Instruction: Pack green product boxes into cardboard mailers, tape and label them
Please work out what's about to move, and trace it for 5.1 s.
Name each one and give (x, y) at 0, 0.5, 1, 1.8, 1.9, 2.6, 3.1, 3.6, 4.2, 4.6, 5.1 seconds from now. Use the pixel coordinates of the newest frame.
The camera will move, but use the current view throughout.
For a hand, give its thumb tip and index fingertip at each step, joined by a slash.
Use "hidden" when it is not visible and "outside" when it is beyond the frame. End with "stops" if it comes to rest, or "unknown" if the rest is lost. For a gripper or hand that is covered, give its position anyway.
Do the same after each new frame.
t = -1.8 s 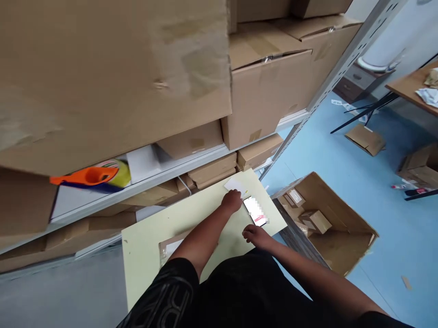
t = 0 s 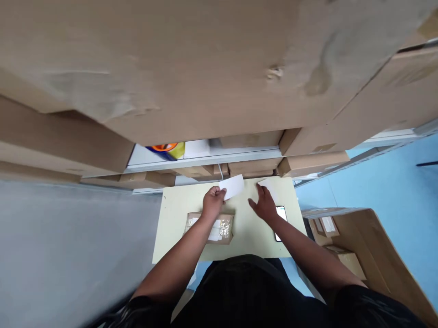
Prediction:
white shipping label: (231, 187) (215, 214) (155, 256) (134, 257) (139, 266) (135, 277) (146, 280) (153, 275) (185, 248) (191, 243) (188, 245)
left hand: (226, 188)/(224, 194) (179, 231)/(182, 233) (133, 270)/(135, 272) (150, 265)/(152, 267) (148, 268)/(150, 270) (113, 274)/(116, 276) (139, 250)/(149, 248) (170, 232)/(182, 235) (185, 236)/(189, 227) (191, 232)/(195, 221) (186, 233)/(192, 229)
right hand: (250, 199)/(255, 183) (205, 221)/(208, 220) (149, 263)/(160, 257) (152, 265)/(154, 268) (160, 259)/(161, 263) (169, 251)/(172, 255) (179, 256)/(187, 257) (191, 276)/(188, 277) (211, 249)/(209, 243) (210, 244)/(210, 239) (221, 236)/(227, 230)

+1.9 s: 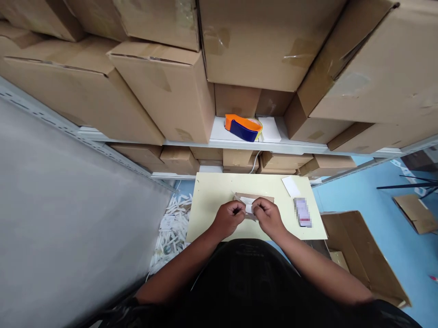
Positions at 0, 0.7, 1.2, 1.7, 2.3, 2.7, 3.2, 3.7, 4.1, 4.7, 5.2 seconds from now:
small brown cardboard mailer: (253, 204) (253, 204) (253, 204) (253, 204) (253, 204) (253, 204) (253, 205) (307, 200) (377, 216) (414, 242) (377, 242)
white shipping label: (248, 205) (248, 212) (260, 213) (265, 210) (260, 206) (258, 206) (259, 206) (336, 209) outside outside outside
left hand: (243, 213)/(242, 216) (155, 242)/(154, 246) (207, 210)/(209, 212) (246, 193)/(247, 201) (243, 204)/(244, 199) (242, 204)/(243, 196) (242, 203)/(241, 203) (296, 192)/(290, 186) (376, 200)/(363, 197) (411, 221)/(400, 220) (384, 214)/(372, 216)
right hand: (254, 206)/(253, 210) (259, 201)/(258, 206) (266, 206)/(266, 210) (281, 218)/(278, 219) (266, 216)/(264, 212) (260, 214)/(259, 211) (271, 208)/(270, 206) (340, 212)/(329, 209) (412, 235)/(390, 229) outside/(423, 264) (424, 268)/(409, 266)

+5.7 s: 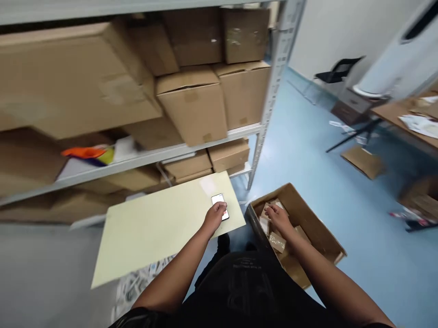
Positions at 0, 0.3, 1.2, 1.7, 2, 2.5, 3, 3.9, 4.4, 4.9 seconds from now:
green product box: hidden hidden outside outside outside outside outside (124, 251) (130, 248) (130, 244)
pink bottle: hidden hidden hidden hidden hidden hidden hidden (114, 254) (123, 249) (125, 244)
left hand: (224, 205)/(227, 207) (189, 247)/(195, 244) outside unknown
right hand: (263, 207)/(261, 210) (237, 216)/(236, 219) outside outside outside outside outside (112, 264)/(117, 246) (117, 266)/(135, 237) (127, 250)/(138, 233)

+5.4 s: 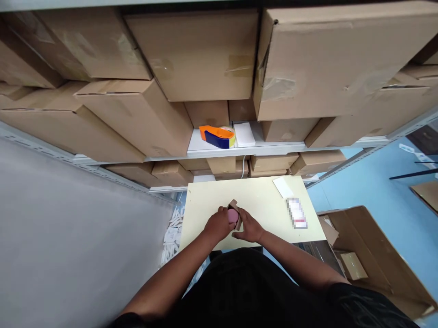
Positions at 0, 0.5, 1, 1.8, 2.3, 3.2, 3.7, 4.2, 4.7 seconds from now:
green product box: (233, 218) (235, 216) (224, 219) (249, 250) stops
pink bottle: (233, 216) (233, 214) (212, 203) (236, 204) (242, 205) (237, 204) (235, 203) (236, 210) (235, 213)
left hand: (232, 223)/(229, 212) (235, 220)/(233, 207) (189, 203)/(192, 197) (223, 209)/(239, 214) (237, 224)/(239, 209) (224, 209)/(242, 212) (220, 211)/(242, 215) (222, 214)/(240, 216) (226, 222)/(237, 215)
right hand: (233, 234)/(235, 207) (237, 226)/(232, 206) (234, 222)/(238, 195) (231, 210)/(235, 195) (233, 211)/(242, 192) (239, 198)/(241, 188) (237, 198)/(240, 187) (237, 200)/(238, 187) (235, 204)/(241, 192)

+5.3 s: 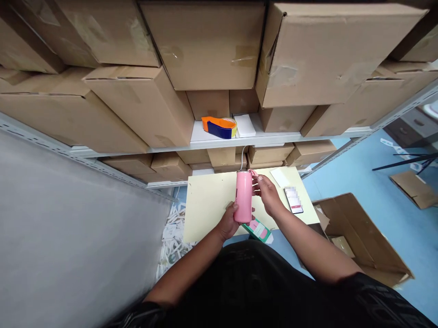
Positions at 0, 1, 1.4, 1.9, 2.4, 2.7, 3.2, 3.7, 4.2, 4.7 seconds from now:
green product box: (259, 230) (252, 219) (242, 199) (238, 205) (232, 207) (236, 208) stops
pink bottle: (244, 197) (271, 195) (282, 194) (265, 192) (237, 191) (238, 199) (237, 204) (234, 204) (234, 204) hidden
left hand: (238, 203)/(248, 203) (253, 228)/(260, 215) (243, 209)/(237, 197) (236, 214)/(230, 200) (236, 215)/(228, 202) (237, 216)/(231, 201) (239, 217)/(231, 205) (234, 217)/(230, 202) (232, 214)/(234, 207) (232, 210)/(230, 198)

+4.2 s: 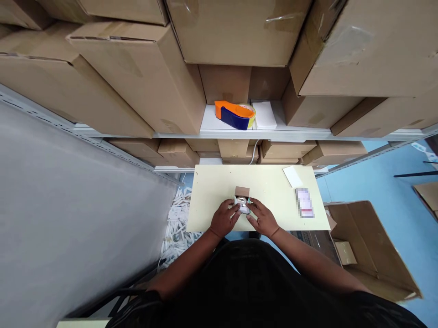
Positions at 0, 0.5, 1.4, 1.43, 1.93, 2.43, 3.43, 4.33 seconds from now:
green product box: (242, 205) (242, 205) (222, 187) (220, 184) (209, 170) (210, 172) (210, 172) hidden
left hand: (239, 213)/(241, 205) (238, 208)/(237, 195) (214, 195)/(213, 180) (212, 192)/(210, 177) (200, 179)/(196, 162) (198, 213)/(192, 202) outside outside
right hand: (247, 217)/(245, 205) (248, 210)/(247, 200) (223, 196)/(223, 182) (220, 193)/(221, 180) (209, 181)/(214, 169) (236, 211)/(236, 205) (206, 318)/(205, 300) outside

